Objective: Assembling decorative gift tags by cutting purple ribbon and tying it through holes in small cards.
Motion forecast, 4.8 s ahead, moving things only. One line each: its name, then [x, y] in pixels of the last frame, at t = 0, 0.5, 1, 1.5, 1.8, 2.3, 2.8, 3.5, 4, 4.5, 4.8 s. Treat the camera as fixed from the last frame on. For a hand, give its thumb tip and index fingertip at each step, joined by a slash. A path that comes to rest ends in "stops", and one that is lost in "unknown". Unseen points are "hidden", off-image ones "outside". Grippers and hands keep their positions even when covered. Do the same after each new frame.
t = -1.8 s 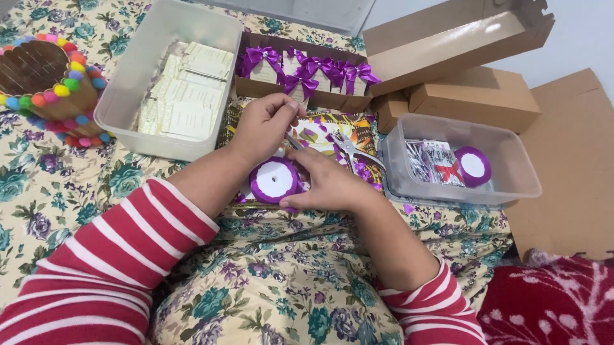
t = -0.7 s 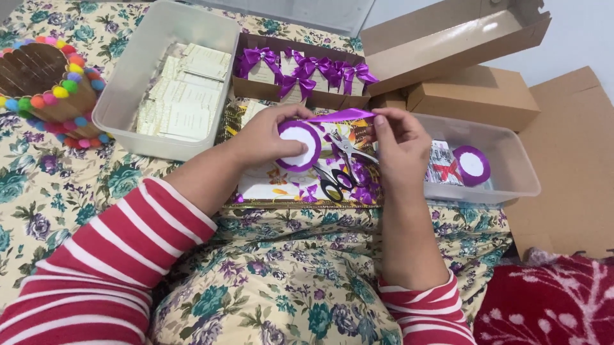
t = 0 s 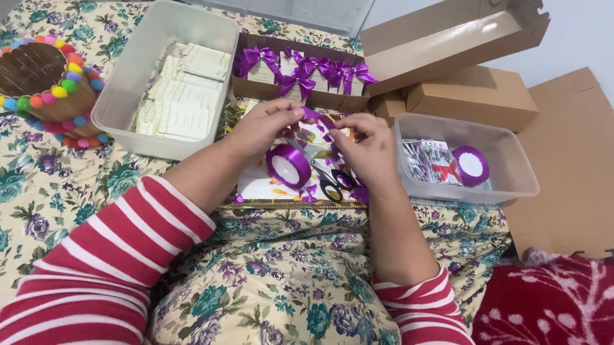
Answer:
purple ribbon piece: [318, 118] [307, 115] [298, 111] [314, 132] [316, 130] [322, 135] [322, 139] [329, 141] [329, 142] [329, 141] [327, 128]
left hand: [302, 113]/[309, 119] [304, 116]/[310, 113] [302, 109]/[306, 109] [315, 138]/[312, 140] [313, 137]/[310, 140] [314, 145]/[314, 139] [306, 146]/[316, 126] [309, 155]/[321, 139] [306, 160]/[321, 145] [307, 163]/[329, 146] [307, 151]/[326, 129]
right hand: [334, 136]/[337, 127] [291, 183]/[307, 130] [306, 146]/[316, 124] [320, 138]/[321, 121] [324, 137]/[329, 101] [337, 129]/[332, 119] [336, 126]/[344, 111] [346, 121]/[354, 108] [344, 122]/[356, 108] [346, 122]/[354, 110] [362, 141]/[355, 130]

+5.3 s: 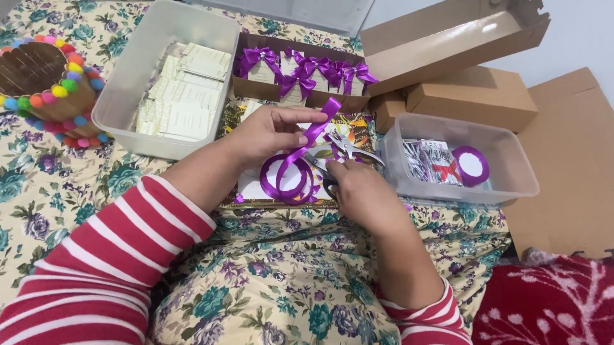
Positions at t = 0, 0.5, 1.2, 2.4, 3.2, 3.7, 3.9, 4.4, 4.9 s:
black-handled scissors: [324, 173] [344, 163] [359, 154] [351, 163] [332, 175] stops
purple ribbon piece: [322, 118] [315, 106] [316, 110] [322, 142] [312, 114] [302, 154] [302, 154] [308, 138] [310, 139]
left hand: [303, 143]/[320, 118] [299, 133]/[313, 105] [296, 136]/[314, 109] [296, 159]/[323, 145] [304, 124]/[314, 100] [299, 121]/[304, 80] [305, 133]/[318, 98] [311, 145]/[322, 129] [303, 138]/[318, 125]
right hand: [337, 189]/[330, 166] [347, 184]/[350, 158] [402, 174]/[340, 168] [373, 182]/[337, 181] [330, 198]/[343, 186] [349, 144]/[338, 138] [330, 125]/[325, 121] [325, 135]/[330, 124] [315, 149]/[325, 127]

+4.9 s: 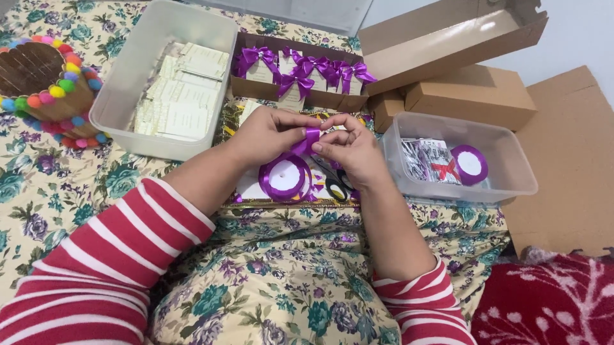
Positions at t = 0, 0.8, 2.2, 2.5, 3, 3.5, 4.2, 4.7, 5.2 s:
left hand: [303, 137]/[317, 124] [301, 138]/[314, 122] [309, 140]/[311, 122] [309, 142]/[311, 122] [307, 149]/[315, 146] [308, 143]/[316, 141] [309, 146]/[315, 137] [305, 141]/[309, 136] [307, 148]/[312, 142]
right hand: [315, 147]/[325, 126] [314, 145]/[319, 133] [321, 147]/[325, 125] [322, 148]/[324, 126] [327, 147]/[337, 122] [321, 149]/[324, 134] [319, 146]/[318, 135] [336, 139]/[333, 131] [323, 147]/[321, 143]

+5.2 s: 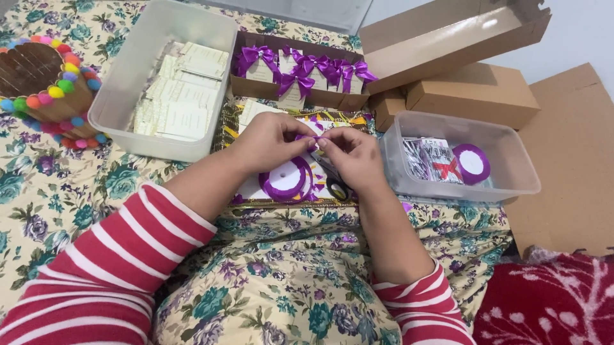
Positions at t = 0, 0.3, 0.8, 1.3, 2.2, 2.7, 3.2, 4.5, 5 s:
black-handled scissors: [332, 176] [332, 176] [332, 176] [329, 174] [326, 170] [334, 149] [337, 168] stops
right hand: [323, 145]/[322, 142] [329, 139]/[325, 129] [325, 145]/[324, 142] [341, 180]/[344, 166] [334, 190]/[337, 175] [343, 181]/[342, 154] [337, 192]/[332, 175] [333, 195]/[332, 176] [332, 193]/[333, 177]

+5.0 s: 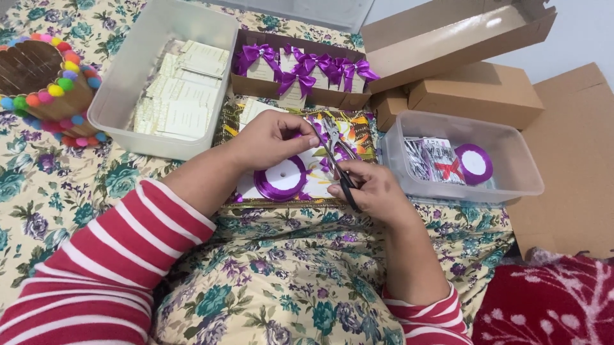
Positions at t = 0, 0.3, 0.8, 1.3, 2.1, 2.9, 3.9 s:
black-handled scissors: [336, 165] [345, 158] [326, 171] stops
purple ribbon piece: [318, 137] [315, 137] [303, 129] [319, 136] [316, 135] stops
left hand: [311, 144]/[314, 148] [312, 143]/[316, 146] [308, 139]/[324, 114] [310, 130]/[323, 109] [310, 137]/[314, 129] [307, 133]/[310, 123] [308, 145]/[306, 122]
right hand: [333, 192]/[334, 176] [334, 178]/[336, 164] [336, 186]/[336, 177] [323, 135]/[329, 123] [320, 145]/[328, 123] [319, 131]/[331, 128] [320, 134]/[339, 110]

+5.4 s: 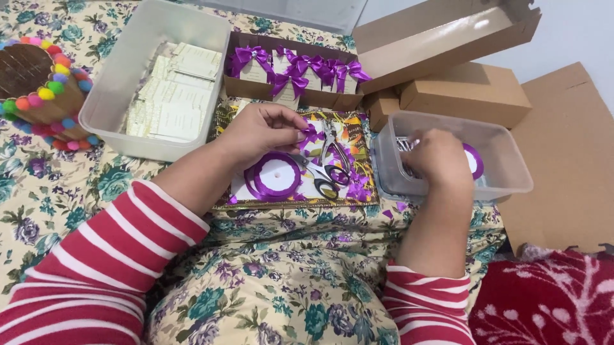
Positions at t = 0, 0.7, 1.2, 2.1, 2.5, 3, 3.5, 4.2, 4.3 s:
purple ribbon piece: [309, 134] [312, 140] [314, 138] [315, 142] [312, 136] [308, 132] [308, 135] [305, 149] [307, 148]
silver twist tie: hidden [406, 144] [420, 137] [317, 126] hidden hidden hidden hidden hidden
left hand: [300, 139]/[304, 126] [302, 142]/[306, 130] [304, 142]/[306, 129] [306, 145]/[310, 132] [304, 139]/[306, 126] [301, 134]/[301, 126] [303, 142]/[304, 132] [300, 149]/[302, 141] [300, 149]/[305, 141]
right hand: [406, 157]/[412, 147] [416, 154]/[420, 153] [431, 145]/[432, 137] [318, 136]/[322, 126] [312, 143]/[316, 130] [313, 141]/[318, 133] [318, 136]/[316, 137] [308, 134]/[305, 130] [310, 132]/[308, 127]

